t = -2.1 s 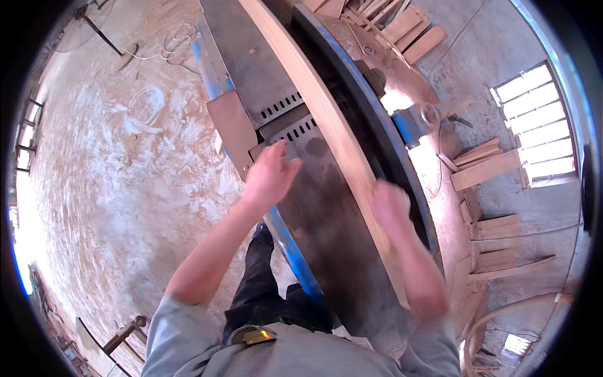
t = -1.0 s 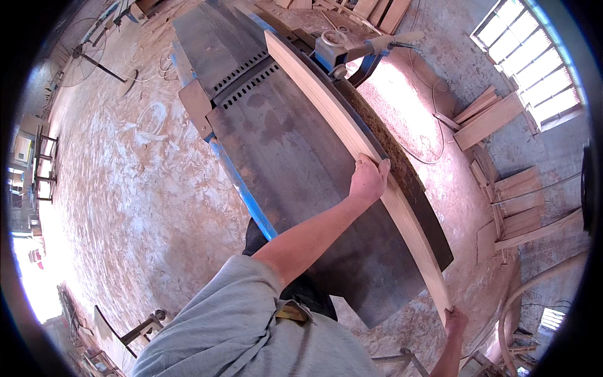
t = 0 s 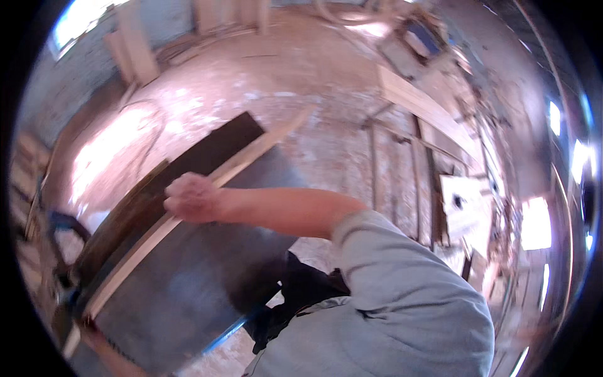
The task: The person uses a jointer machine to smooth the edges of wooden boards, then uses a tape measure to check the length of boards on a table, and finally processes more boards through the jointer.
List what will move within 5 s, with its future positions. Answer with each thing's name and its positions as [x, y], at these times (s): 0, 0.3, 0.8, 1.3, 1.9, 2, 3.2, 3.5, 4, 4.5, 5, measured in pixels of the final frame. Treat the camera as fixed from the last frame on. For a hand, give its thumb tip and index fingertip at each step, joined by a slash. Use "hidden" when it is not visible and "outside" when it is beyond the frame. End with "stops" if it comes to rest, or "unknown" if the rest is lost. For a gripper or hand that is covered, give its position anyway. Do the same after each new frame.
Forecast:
long narrow pale wooden board: [155, 236] [123, 274] [110, 285] [89, 307] [75, 324] [76, 327] [126, 251] [158, 221] [116, 274] [92, 303] [81, 315]
left hand: [75, 316]/[76, 312] [100, 280]/[107, 285] [87, 285]/[96, 295] [71, 307]/[83, 308] outside outside [116, 255]/[122, 270] [145, 227]/[146, 246] [82, 292]/[96, 294] [66, 316]/[77, 315] outside
right hand: [178, 210]/[184, 207] [192, 211]/[189, 204] [168, 218]/[164, 211] [125, 258]/[121, 253] [74, 315]/[71, 308] [72, 318]/[69, 311] [295, 127]/[295, 121] [327, 108]/[329, 104] [238, 166]/[239, 160] [171, 218]/[170, 213] [101, 285]/[97, 281]

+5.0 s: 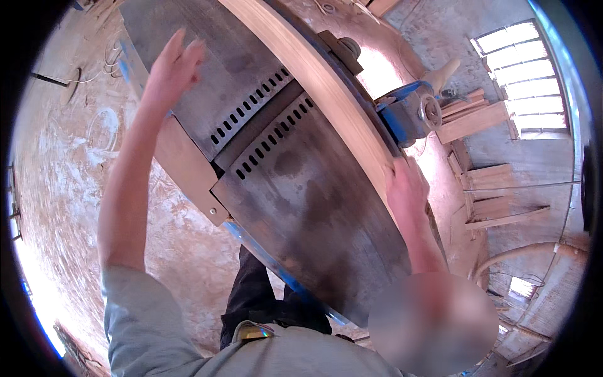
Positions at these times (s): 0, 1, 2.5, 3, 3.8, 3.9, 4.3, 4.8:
long narrow pale wooden board: [316, 80] [356, 138] [354, 133] [316, 82] [276, 31] [280, 33] [348, 129] [400, 220]
left hand: [201, 44]/[189, 36] [415, 199]/[378, 177] [294, 28]/[290, 45] outside [132, 233]/[124, 220] [141, 234]/[132, 219] [285, 210]/[269, 186] [424, 228]/[398, 219]
right hand: [388, 170]/[396, 170] [430, 264]/[436, 266] [424, 239]/[428, 241] [389, 163]/[395, 162] [298, 33]/[307, 33] [313, 47]/[321, 47] [424, 230]/[425, 228] [441, 309]/[444, 305]

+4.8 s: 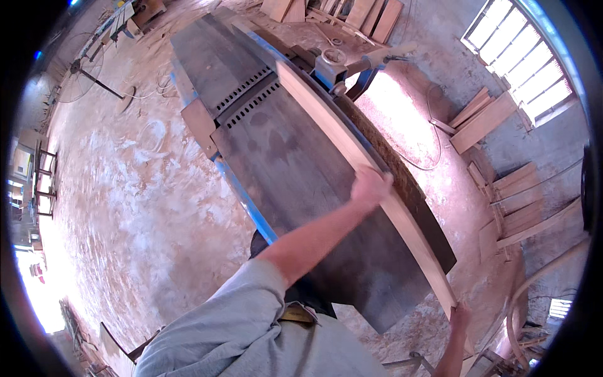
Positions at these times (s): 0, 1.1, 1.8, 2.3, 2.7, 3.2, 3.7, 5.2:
long narrow pale wooden board: [377, 184] [343, 139] [310, 106] [354, 164] [348, 144] [316, 109] [296, 91] [263, 55]
left hand: [387, 173]/[361, 169] [319, 94]/[319, 109] [279, 54]/[279, 65] [267, 50]/[268, 54] unknown
right hand: [453, 311]/[458, 306] [427, 256]/[433, 256] [392, 200]/[397, 194] [383, 183]/[385, 187] [353, 148]/[355, 149] [327, 113]/[327, 113] [349, 140]/[355, 139] [250, 30]/[255, 31]

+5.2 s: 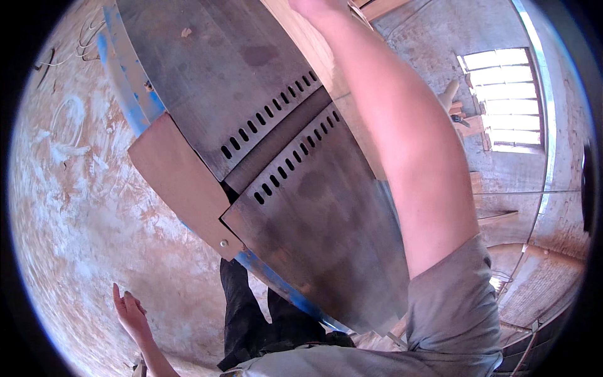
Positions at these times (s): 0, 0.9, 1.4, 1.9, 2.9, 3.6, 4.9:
long narrow pale wooden board: [306, 38] [362, 118] [391, 214] [395, 230] [395, 208] [373, 150] [327, 46]
left hand: [126, 293]/[116, 283] [285, 227]/[262, 194] [412, 198]/[388, 191] [420, 234]/[401, 232] [390, 132]/[373, 150] [307, 7]/[293, 19] [142, 259]/[123, 231]
right hand: outside [411, 212]/[415, 211] [426, 303]/[429, 303] [425, 312]/[428, 311] [424, 294]/[428, 293] [422, 266]/[428, 266] [357, 60]/[353, 64]

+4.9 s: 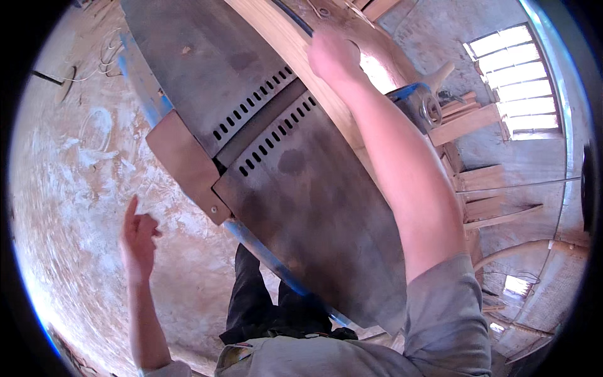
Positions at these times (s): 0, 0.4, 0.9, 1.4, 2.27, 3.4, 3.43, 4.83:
long narrow pale wooden board: [292, 42] [357, 138] [400, 217] [397, 216] [389, 189] [338, 104] [335, 100] [312, 68]
left hand: [147, 218]/[136, 198] [328, 168]/[304, 166] [419, 214]/[400, 212] [409, 197]/[389, 196] [361, 110]/[353, 131] outside/[266, 13] outside/[264, 10] [300, 32]/[300, 51]
right hand: [319, 49]/[319, 53] [420, 232]/[426, 229] [444, 311]/[446, 310] [442, 308]/[445, 307] [438, 289]/[441, 288] [420, 236]/[427, 237] [419, 233]/[425, 234] [387, 161]/[393, 155]

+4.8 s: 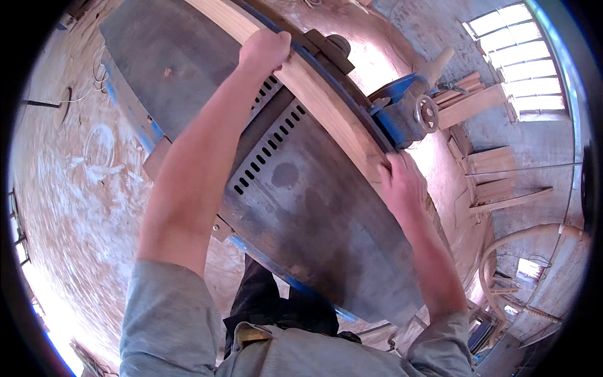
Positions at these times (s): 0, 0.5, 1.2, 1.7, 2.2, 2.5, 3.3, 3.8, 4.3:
long narrow pale wooden board: [297, 77] [279, 63] [253, 41] [214, 10] [297, 204] [350, 325] [475, 362] outside [408, 374]
left hand: [281, 38]/[284, 57] outside/[235, 11] [74, 188]/[70, 175] [128, 235]/[121, 216] [223, 138]/[250, 141] [275, 226]/[287, 223] [491, 345]/[489, 337] [450, 349]/[452, 344] [443, 326]/[447, 320]
right hand: [382, 168]/[389, 161] [355, 131]/[364, 130] [263, 31]/[272, 25] [248, 19]/[262, 17] [405, 346]/[412, 346] [378, 360]/[385, 360] outside outside/[444, 376] outside/[405, 372]

